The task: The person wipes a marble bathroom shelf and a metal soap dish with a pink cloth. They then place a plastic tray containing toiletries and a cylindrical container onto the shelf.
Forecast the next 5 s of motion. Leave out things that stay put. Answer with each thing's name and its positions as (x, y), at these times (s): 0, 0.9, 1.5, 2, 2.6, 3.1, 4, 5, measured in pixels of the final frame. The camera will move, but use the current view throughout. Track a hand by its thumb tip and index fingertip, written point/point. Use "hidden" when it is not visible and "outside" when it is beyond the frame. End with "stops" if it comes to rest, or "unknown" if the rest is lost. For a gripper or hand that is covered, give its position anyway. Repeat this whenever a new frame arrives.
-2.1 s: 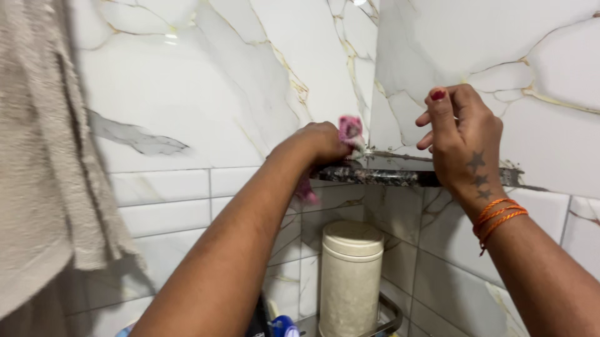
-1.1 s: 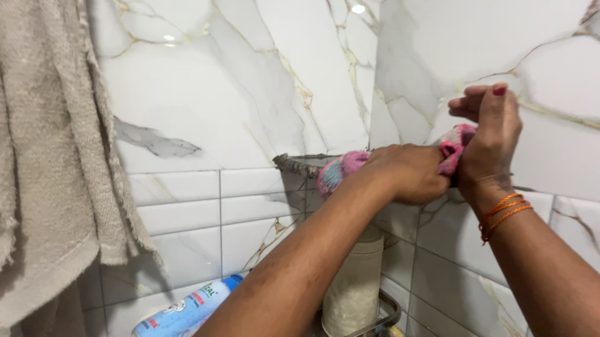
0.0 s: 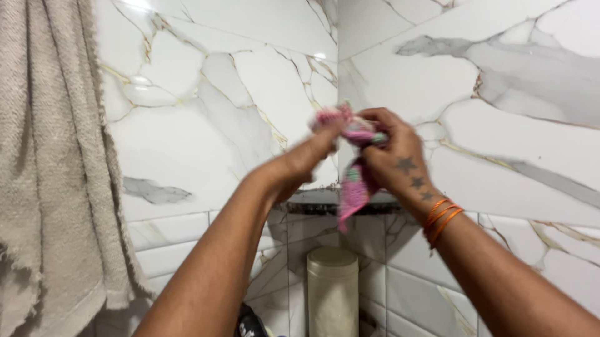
pink cloth: (354, 154) (283, 186) (348, 183) (391, 188) (324, 197) (266, 175) (354, 197) (268, 178)
left hand: (339, 117)/(341, 133) (291, 218)/(261, 157) (284, 213)/(268, 201) (283, 212)/(268, 203) (280, 211)/(268, 200) (257, 206)/(263, 197) (256, 211)/(265, 195) (267, 210)/(263, 164)
right hand: (368, 148)/(358, 118) (294, 189)/(297, 191) (368, 191)/(364, 189) (405, 197)/(420, 212) (341, 212)/(328, 198) (263, 200)/(265, 200) (366, 211)/(365, 196) (259, 199)/(262, 199)

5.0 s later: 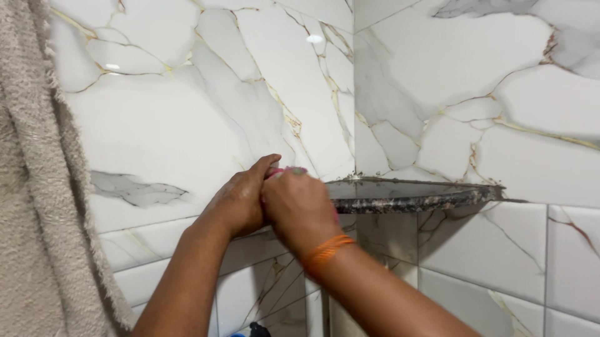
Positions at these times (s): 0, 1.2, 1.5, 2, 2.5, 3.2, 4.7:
pink cloth: (286, 171) (339, 210) (337, 270) (339, 263) (339, 269) (286, 190) (486, 241)
left hand: (286, 210)/(278, 154) (285, 214)/(272, 146) (276, 218)/(274, 148) (278, 226)/(276, 153) (277, 229)/(278, 160) (278, 226)/(281, 171) (395, 185)/(358, 192)
right hand: (276, 197)/(280, 197) (272, 188)/(279, 185) (280, 202)/(297, 194) (279, 196)/(295, 190) (284, 194)/(295, 193) (298, 202)/(311, 201) (487, 201)/(486, 184)

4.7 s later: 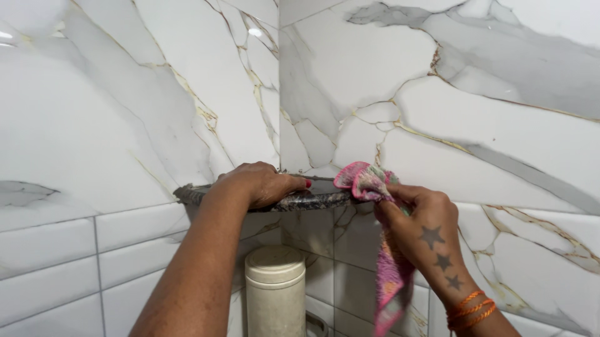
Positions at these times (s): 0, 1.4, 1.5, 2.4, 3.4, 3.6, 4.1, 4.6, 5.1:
pink cloth: (386, 234) (397, 232) (396, 234) (399, 234) (400, 233) (408, 239) (405, 233) (397, 244) (405, 234)
right hand: (387, 197)/(388, 182) (394, 191)/(397, 180) (391, 192)/(392, 179) (387, 187)/(385, 183) (385, 185)/(389, 179) (388, 187)/(393, 174) (388, 186)/(389, 178) (379, 188)/(383, 178) (385, 184)/(389, 175)

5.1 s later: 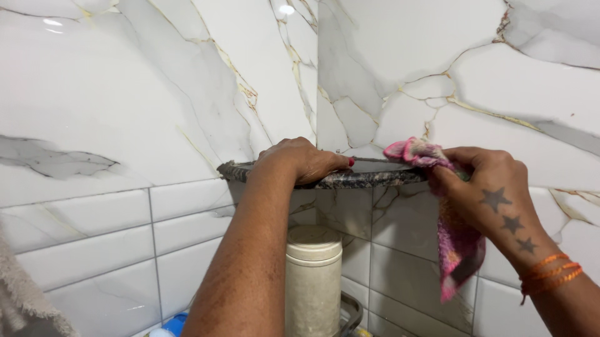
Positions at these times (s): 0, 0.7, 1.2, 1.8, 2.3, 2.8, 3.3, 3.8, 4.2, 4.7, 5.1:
pink cloth: (454, 220) (458, 219) (369, 160) (389, 173) (345, 197) (304, 165) (375, 165) (406, 181) (428, 282) outside outside
left hand: (352, 166)/(312, 166) (353, 167)/(313, 164) (343, 131)/(314, 156) (291, 147)/(273, 130) (277, 127)/(264, 116) (279, 129)/(278, 147) (293, 150)/(281, 149) (286, 198)/(255, 170) outside/(157, 303) outside outside
right hand: (434, 167)/(437, 158) (437, 166)/(438, 161) (371, 149)/(369, 141) (351, 157)/(344, 155) (273, 160)/(262, 164) (312, 186)/(322, 161) (396, 161)/(389, 159) (415, 180)/(418, 161) (405, 226)/(417, 211) outside/(275, 325) outside/(258, 326)

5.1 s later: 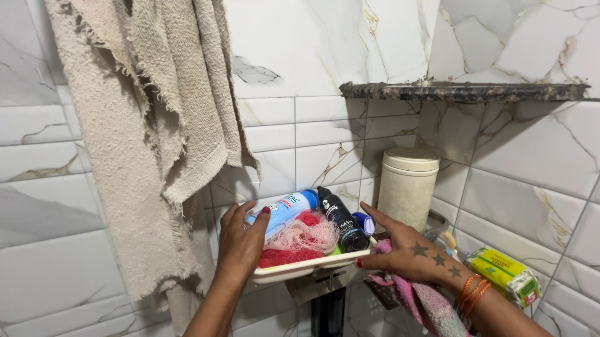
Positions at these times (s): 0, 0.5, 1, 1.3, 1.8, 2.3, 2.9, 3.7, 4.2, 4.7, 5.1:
pink cloth: (417, 295) (439, 287) (549, 261) outside outside (585, 121) (535, 118) (526, 131) (566, 121) outside outside
cream plastic tray with toiletries: (305, 245) (315, 237) (356, 187) (347, 80) outside (443, 57) (441, 54) (458, 47) (454, 35) stops
cream cylindrical container: (407, 191) (407, 191) (407, 191) (407, 191) (407, 191) (407, 191) (407, 191) (407, 191) (407, 191) (408, 186) (410, 167)
left hand: (266, 209)/(252, 201) (266, 204)/(253, 199) (285, 125)/(285, 143) outside/(250, 20) outside (385, 1)/(370, 32) (383, 15)/(356, 37) (403, 16)/(354, 42) (399, 156)/(373, 142) (436, 183)/(384, 165) (437, 171)/(404, 129)
right hand: (356, 265)/(363, 203) (378, 249)/(379, 186) (456, 196)/(460, 129) (473, 92)/(467, 42) (554, 8)/outside (506, 69)/(510, 43) (482, 70)/(509, 68) (482, 72)/(500, 66) (529, 50)/(541, 60) outside outside

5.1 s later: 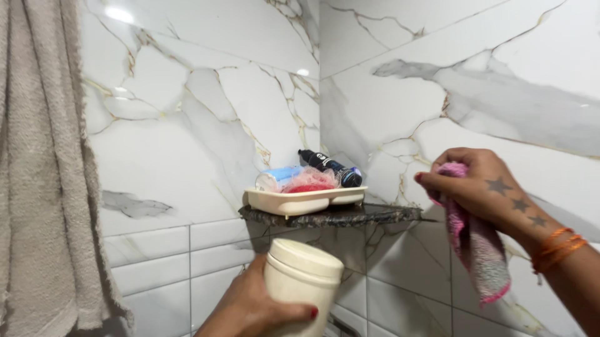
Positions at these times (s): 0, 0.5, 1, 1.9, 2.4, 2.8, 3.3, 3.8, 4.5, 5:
pink cloth: (473, 239) (504, 232) (451, 250) (473, 240) (368, 256) (252, 323) (294, 293) (226, 330) (224, 315) (172, 313)
cream cylindrical container: (300, 295) (379, 134) (381, 151) (377, 169) stops
left hand: (317, 304)/(293, 254) (407, 105)/(335, 97) (409, 131)/(344, 113) (383, 148)/(342, 112) (354, 266)/(346, 219) (232, 314)/(235, 301) outside outside/(184, 335) outside/(182, 313) outside/(176, 320)
right hand: (418, 177)/(432, 187) (453, 151)/(450, 161) (402, 190)/(422, 159) (428, 166)/(448, 148) (372, 169)/(355, 177) (266, 325)/(264, 284) (294, 283)/(304, 271) (239, 333)/(234, 314) (232, 321)/(224, 308) outside/(169, 324)

